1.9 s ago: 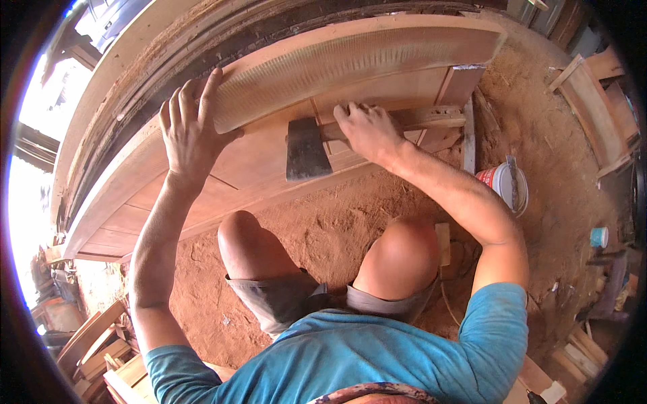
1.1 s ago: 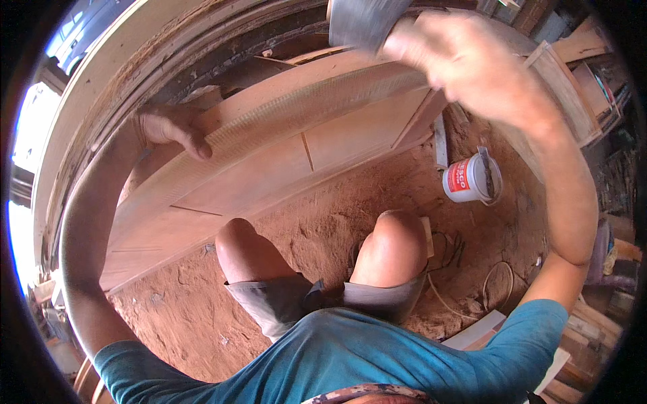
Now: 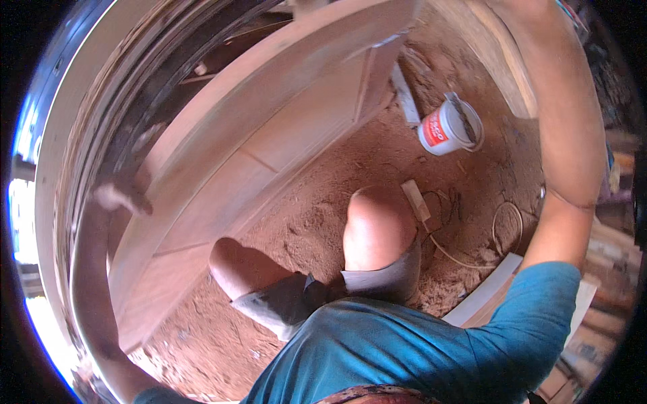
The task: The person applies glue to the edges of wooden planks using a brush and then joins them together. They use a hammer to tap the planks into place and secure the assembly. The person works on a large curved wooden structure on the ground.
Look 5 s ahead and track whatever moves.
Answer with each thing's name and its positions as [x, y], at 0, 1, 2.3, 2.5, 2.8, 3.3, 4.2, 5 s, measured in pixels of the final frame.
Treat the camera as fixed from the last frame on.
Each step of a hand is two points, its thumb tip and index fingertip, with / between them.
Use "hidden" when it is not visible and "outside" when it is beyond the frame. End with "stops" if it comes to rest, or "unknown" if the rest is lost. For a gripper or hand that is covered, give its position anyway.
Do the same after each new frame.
axe with wooden handle: [490, 45] [422, 86] [278, 153] [265, 159] [223, 231] [150, 285] [94, 274] [87, 250]
wooden panel door: [238, 172] [217, 188] [197, 197] [178, 207] [162, 238] [136, 270] [134, 282] [138, 277]
left hand: [167, 167]/[174, 138] [170, 95]/[163, 85] [149, 117]/[157, 116] [147, 145]/[149, 127] [113, 273]/[84, 246] [109, 290]/[73, 276] [109, 285]/[75, 274] [113, 294]/[79, 288]
right hand: outside [403, 49]/[402, 63] [263, 163]/[259, 145] [253, 167]/[246, 147] [225, 243]/[220, 214] [158, 289]/[152, 267] [91, 283]/[104, 269] [88, 262]/[101, 246]

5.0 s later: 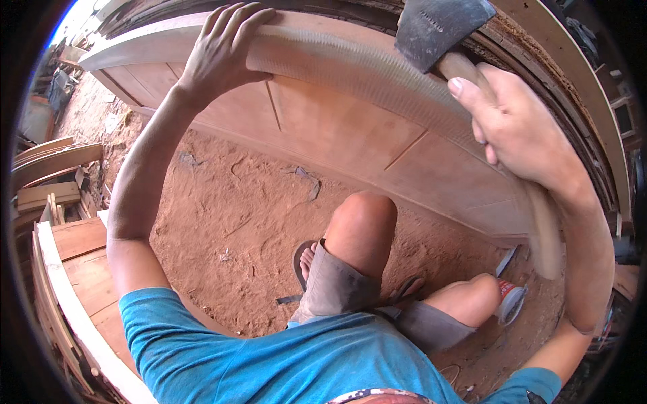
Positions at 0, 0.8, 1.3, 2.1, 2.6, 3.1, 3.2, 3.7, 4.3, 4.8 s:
axe with wooden handle: [465, 76] [404, 75] [373, 63] [454, 34] [599, 283] [584, 273] [586, 291] [584, 301] [577, 278] [580, 275]
wooden panel door: [339, 116] [333, 120] [314, 114] [330, 114] [437, 165] [471, 178] [465, 176] [491, 199] [479, 188] [475, 178]
left hand: [268, 68]/[273, 5] [257, 73]/[262, 23] [234, 62]/[236, 8] [244, 54]/[244, 6] [333, 72]/[356, 28] [449, 126]/[475, 81] [445, 125]/[470, 75] [535, 147]/[534, 122] [524, 133]/[524, 113] [521, 115]/[518, 95]
right hand: [455, 78]/[471, 106] [353, 57]/[389, 66] [335, 24]/[369, 52] [413, 16]/[430, 50] [622, 216]/[611, 217] [601, 226]/[591, 236] [615, 228]/[604, 235] [609, 248]/[604, 245] [593, 244]/[590, 239] [591, 241]/[586, 244]

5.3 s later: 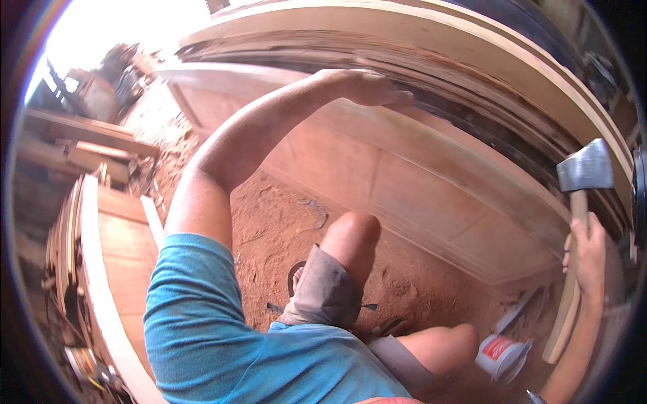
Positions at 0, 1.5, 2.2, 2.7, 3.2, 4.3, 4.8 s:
axe with wooden handle: [579, 212] [218, 85] [180, 88] [182, 68] [169, 73] [165, 66] [174, 69]
wooden panel door: [374, 167] [278, 208] [287, 218] [298, 174] [297, 149] [315, 139] [326, 142]
left hand: [406, 98]/[399, 93] [258, 135]/[268, 153] [259, 127]/[256, 150] [232, 108]/[227, 145] [215, 99]/[224, 132] [243, 76]/[245, 113] [247, 74]/[247, 109]
right hand: [575, 213]/[576, 210] [205, 82]/[228, 92] [172, 84]/[194, 85] [170, 76]/[186, 79] [163, 69]/[176, 77] [159, 68]/[166, 71] [168, 70]/[176, 73]

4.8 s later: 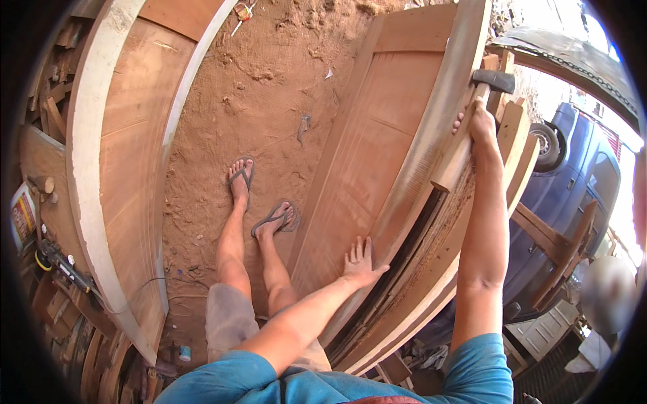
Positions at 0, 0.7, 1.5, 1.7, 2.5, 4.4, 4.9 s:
axe with wooden handle: [473, 111] [482, 113] [498, 71] [506, 61] outside outside outside
wooden panel door: [364, 187] [367, 177] [367, 177] [367, 177] [405, 84] stops
left hand: [387, 267]/[365, 237] [414, 78]/[412, 69] [449, 79]/[445, 60] [459, 59]/[446, 42] [474, 93]/[460, 71] [492, 99]/[455, 63] [489, 97]/[455, 64]
right hand: [478, 97]/[464, 109] [485, 108]/[468, 120] [507, 73]/[490, 82] [514, 62]/[498, 71] outside outside outside

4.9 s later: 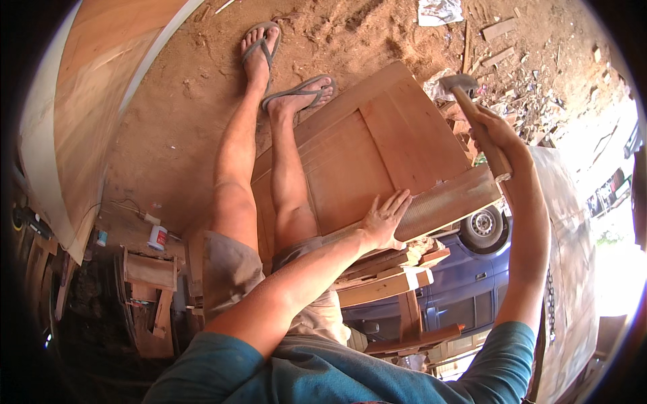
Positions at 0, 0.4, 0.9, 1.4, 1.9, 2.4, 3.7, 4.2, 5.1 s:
axe with wooden handle: [473, 114] [529, 123] [493, 159] [515, 145] [520, 137] [486, 146] [503, 120] [477, 118] [475, 97]
left hand: [402, 250]/[407, 197] [398, 245]/[403, 197] [397, 246]/[402, 201] [402, 266]/[407, 228] [401, 260]/[404, 226] [400, 221]/[386, 193] [420, 243]/[418, 192] [414, 239]/[419, 200] [412, 243]/[415, 199]
right hand: [478, 115]/[473, 107] [537, 143]/[537, 122] [505, 176]/[501, 161] [514, 170]/[515, 151] [518, 164]/[517, 141] [495, 160]/[493, 146] [504, 134]/[504, 123] [486, 134]/[482, 121] [479, 113]/[476, 114]

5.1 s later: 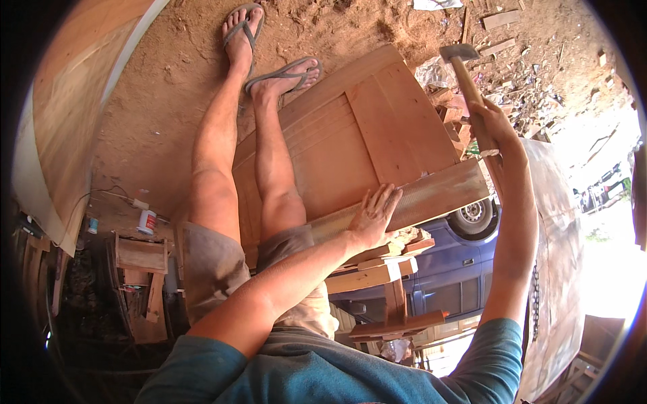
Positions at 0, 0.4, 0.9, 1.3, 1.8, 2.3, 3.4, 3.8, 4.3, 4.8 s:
axe with wooden handle: [468, 88] [466, 55] [469, 53] [442, 71] [431, 76] [465, 51] [490, 46] [452, 62] [447, 85] [532, 107]
wooden panel door: [329, 172] [327, 170] [328, 172] [326, 172] [323, 168] [321, 155] [324, 158] [323, 158] [324, 155] [340, 160]
left hand: [395, 234]/[399, 189] [395, 234]/[394, 187] [396, 234]/[396, 189] [394, 235]/[395, 189] [394, 232]/[393, 187] [373, 131]/[361, 124] [372, 134]/[363, 123] [371, 135]/[362, 122] [373, 136]/[361, 123] [399, 232]/[398, 175]
right hand: [471, 105]/[468, 105] [460, 68]/[461, 69] [462, 73]/[465, 68] [448, 82]/[448, 78] [438, 88]/[437, 80] [456, 70]/[461, 63] [474, 61]/[478, 55] [456, 73]/[458, 66] [454, 100]/[452, 92] [524, 139]/[513, 132]

